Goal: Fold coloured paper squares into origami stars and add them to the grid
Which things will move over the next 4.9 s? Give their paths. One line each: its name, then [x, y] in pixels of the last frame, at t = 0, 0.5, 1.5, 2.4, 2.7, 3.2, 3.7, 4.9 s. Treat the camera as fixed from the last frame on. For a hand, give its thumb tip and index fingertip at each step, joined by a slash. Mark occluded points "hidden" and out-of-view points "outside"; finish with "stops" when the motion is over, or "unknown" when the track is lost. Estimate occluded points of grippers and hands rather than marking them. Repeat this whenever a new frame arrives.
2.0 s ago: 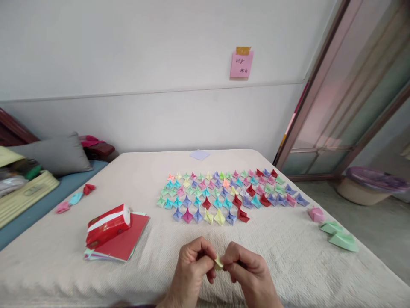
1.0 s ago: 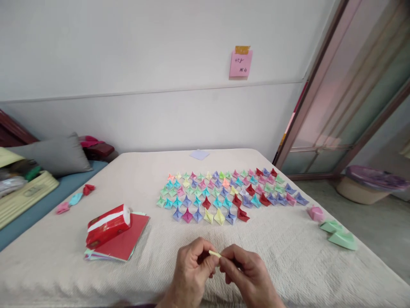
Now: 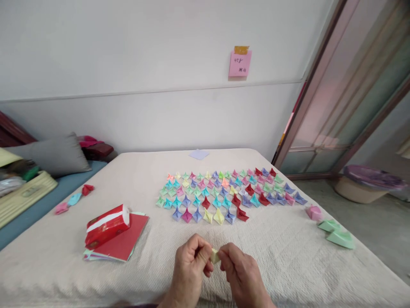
yellow origami paper: [215, 256] [215, 248] [219, 250] [215, 254] [214, 256] [216, 252] [217, 249] [215, 246]
left hand: [212, 242]/[211, 256] [215, 245]/[212, 230] [218, 256]/[215, 237] [211, 253]/[217, 257] [208, 251]/[211, 252] [209, 251]/[215, 253] [210, 248]/[213, 251] [211, 244]/[209, 243]
right hand: [221, 251]/[221, 267] [219, 242]/[224, 262] [226, 248]/[227, 257] [217, 255]/[213, 259] [220, 253]/[217, 261] [221, 251]/[216, 255] [228, 248]/[225, 253] [227, 252]/[220, 258]

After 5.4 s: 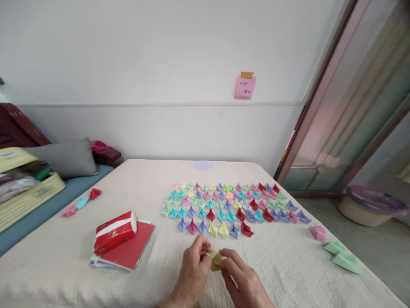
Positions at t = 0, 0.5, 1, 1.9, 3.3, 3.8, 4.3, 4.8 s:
yellow origami paper: [216, 261] [210, 257] [253, 248] [259, 229] stops
red paper square: [130, 247] [130, 247] [130, 247] [130, 247] hidden [132, 241] [175, 243] [213, 263]
left hand: [209, 256]/[212, 253] [205, 245]/[207, 250] [211, 246]/[211, 245] [213, 258]/[217, 260] unknown
right hand: [226, 268]/[218, 270] [223, 267]/[213, 271] [263, 254]/[259, 262] [274, 235]/[268, 233] unknown

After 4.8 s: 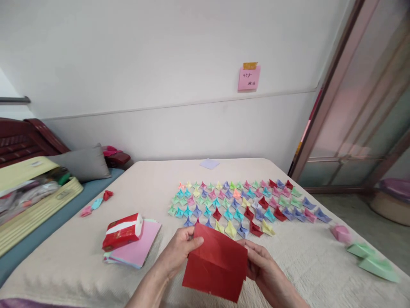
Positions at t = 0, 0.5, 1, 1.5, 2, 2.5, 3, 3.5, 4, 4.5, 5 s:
red paper square: [216, 263] [220, 241] [225, 240] [231, 235] [223, 241] [224, 236] [235, 253] [236, 255] [238, 268] [233, 251] [228, 243]
left hand: [206, 238]/[211, 238] [208, 235]/[212, 233] [212, 240]/[209, 232] [214, 236]/[213, 228] [216, 243]/[219, 238] [226, 252]/[226, 251] [233, 256]/[211, 218] [233, 256]/[231, 246] [229, 269]/[237, 263] [225, 254]/[227, 254] [218, 247]/[222, 237]
right hand: [242, 244]/[239, 256] [236, 243]/[236, 253] [242, 243]/[248, 234] [238, 244]/[237, 236] [243, 261]/[238, 246] [239, 249]/[247, 255] [238, 259]/[235, 249] [236, 263]/[231, 248] [241, 254]/[243, 252] [242, 253]/[237, 249] [239, 259]/[235, 258]

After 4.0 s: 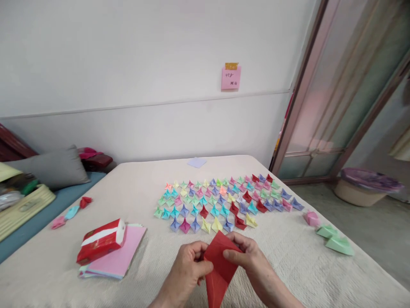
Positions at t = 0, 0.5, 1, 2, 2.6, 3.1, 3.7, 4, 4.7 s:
red paper square: [220, 264] [216, 248] [211, 240] [216, 246] [212, 251] [220, 257] [222, 252] [216, 264] [213, 263]
left hand: [213, 266]/[220, 259] [209, 252]/[211, 252] [202, 245]/[206, 235] [220, 260]/[222, 251] [215, 256]/[217, 252] [218, 258]/[222, 258] [209, 255]/[218, 252] [198, 265]/[219, 252] [202, 269]/[202, 265]
right hand: [223, 250]/[225, 248] [225, 249]/[219, 245] [221, 255]/[218, 255] [229, 252]/[225, 239] [234, 256]/[228, 257] [236, 258]/[226, 261] [231, 257]/[221, 258] [224, 266]/[214, 264] [225, 265]/[228, 271]

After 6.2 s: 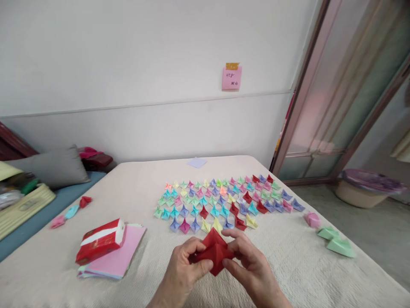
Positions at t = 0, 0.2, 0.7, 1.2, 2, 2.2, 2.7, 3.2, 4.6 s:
red paper square: [214, 252] [215, 256] [217, 261] [219, 255] [220, 260] [219, 260] [218, 266] [218, 258] [214, 248]
left hand: [215, 260]/[211, 263] [216, 263]/[209, 267] [215, 254]/[213, 261] [215, 258]/[208, 240] [212, 261]/[212, 252] [211, 261]/[209, 237] [217, 260]/[219, 260] [212, 257]/[218, 252] [214, 259]/[208, 242]
right hand: [225, 259]/[229, 263] [220, 265]/[226, 266] [220, 258]/[223, 253] [223, 253]/[224, 232] [222, 260]/[221, 242] [220, 263]/[216, 248] [217, 260]/[218, 263] [225, 257]/[218, 253] [230, 264]/[225, 271]

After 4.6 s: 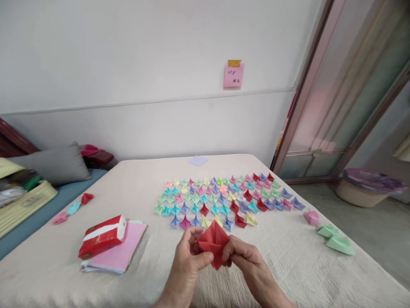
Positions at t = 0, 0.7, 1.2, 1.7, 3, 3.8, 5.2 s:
red paper square: [215, 244] [218, 245] [218, 248] [215, 254] [220, 254] [221, 251] [214, 245]
left hand: [215, 255]/[209, 238] [218, 263]/[224, 260] [221, 260]/[227, 260] [209, 243]/[212, 244] [213, 256]/[222, 261] [217, 253]/[216, 259] [214, 248]/[216, 250]
right hand: [230, 259]/[225, 266] [221, 247]/[226, 259] [220, 249]/[226, 260] [218, 254]/[224, 263] [220, 250]/[230, 261] [220, 250]/[225, 258] [221, 241]/[217, 251]

